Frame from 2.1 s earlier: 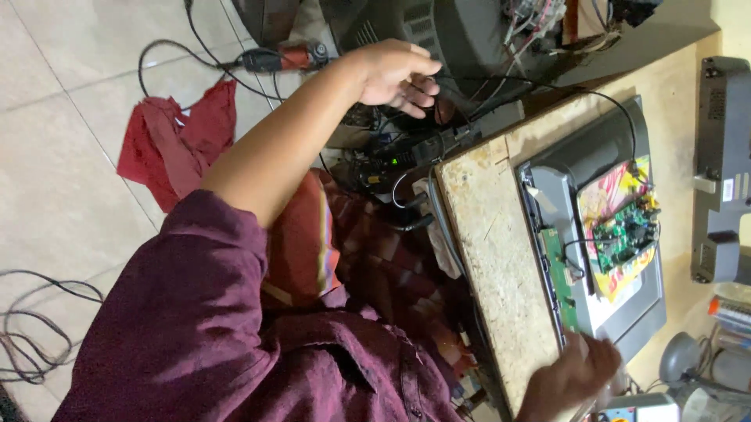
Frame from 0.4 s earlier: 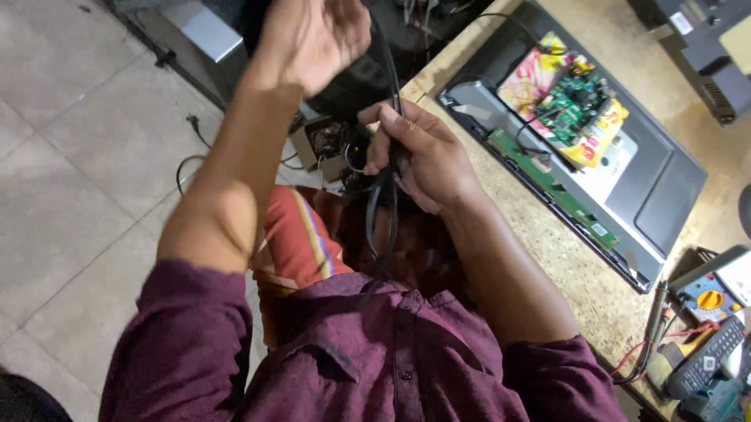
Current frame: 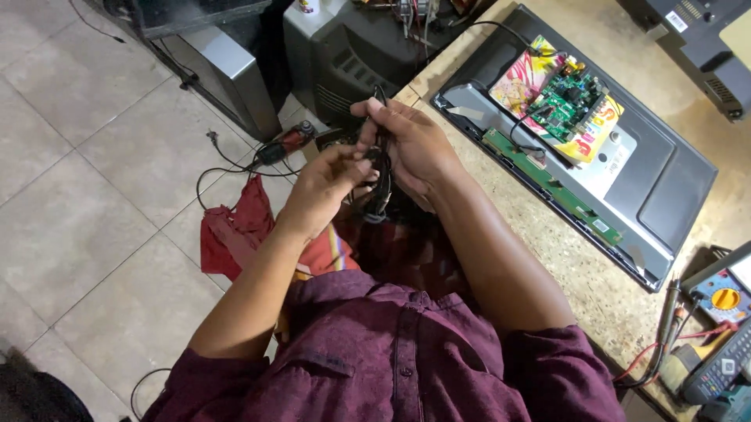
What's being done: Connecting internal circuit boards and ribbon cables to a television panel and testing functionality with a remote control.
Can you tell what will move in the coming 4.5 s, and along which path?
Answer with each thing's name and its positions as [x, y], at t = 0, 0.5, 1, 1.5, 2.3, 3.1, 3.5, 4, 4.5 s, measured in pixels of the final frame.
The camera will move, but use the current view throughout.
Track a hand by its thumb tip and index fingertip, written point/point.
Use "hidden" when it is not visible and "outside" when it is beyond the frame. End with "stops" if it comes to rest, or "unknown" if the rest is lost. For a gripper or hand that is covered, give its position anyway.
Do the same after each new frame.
black cable with metal RCA plugs: [379, 158] [307, 145] [297, 140] [308, 156] [555, 225] [627, 276] [632, 276] [706, 224] [655, 193]
left hand: [366, 165]/[365, 155] [234, 126]/[242, 120] [263, 128]/[259, 131] [274, 130]/[277, 131] [494, 284]/[503, 266] [600, 240]/[604, 240] [619, 240]/[615, 231] [614, 74]/[586, 69] [581, 48]/[544, 60]
right hand: [378, 103]/[360, 112] [327, 134]/[330, 151] [321, 126]/[319, 133] [318, 157]/[315, 155] [563, 228]/[558, 193] [628, 282]/[608, 237] [655, 267]/[632, 239] [712, 180]/[716, 158] [655, 144]/[654, 137]

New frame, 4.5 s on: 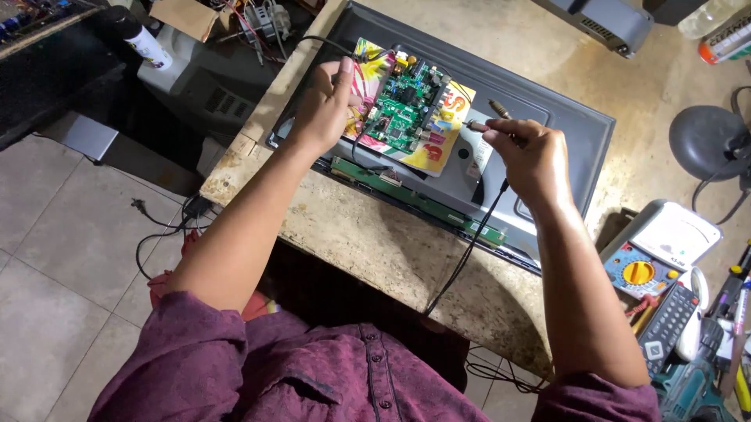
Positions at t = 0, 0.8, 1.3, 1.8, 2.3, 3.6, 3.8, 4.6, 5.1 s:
black cable with metal RCA plugs: [502, 188] [487, 214] [481, 216] [472, 214] [469, 207] [474, 190] [474, 186] [462, 185] [444, 207]
left hand: [347, 60]/[347, 70] [354, 63]/[355, 68] [353, 60]/[356, 66] [353, 62]/[359, 67] [352, 58]/[360, 67] [355, 62]/[360, 64] [357, 64]/[360, 61] [360, 67]/[361, 61] [261, 110]/[263, 96]
right hand: [485, 133]/[486, 124] [458, 141]/[460, 131] [447, 143]/[450, 132] [445, 139]/[447, 130] [448, 135]/[444, 128] [460, 128]/[455, 132] [454, 125]/[452, 131] [450, 125]/[452, 129] [559, 256]/[575, 243]

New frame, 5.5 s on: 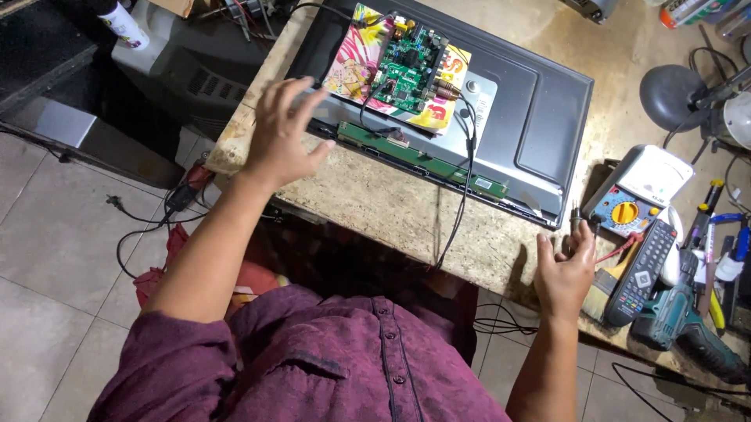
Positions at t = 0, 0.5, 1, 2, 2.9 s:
gray television panel: [440, 111] [440, 111] [441, 102] [441, 100] [450, 92]
green main circuit board: [407, 67] [407, 67] [407, 67] [407, 67] [425, 42]
left hand: [327, 137]/[328, 90] [332, 122]/[312, 57] [340, 107]/[301, 58] [335, 138]/[323, 71] [345, 104]/[390, 69]
right hand: [539, 236]/[581, 222] [558, 221]/[590, 207] [582, 211]/[585, 197] [591, 214]/[596, 197] [612, 200]/[609, 181]

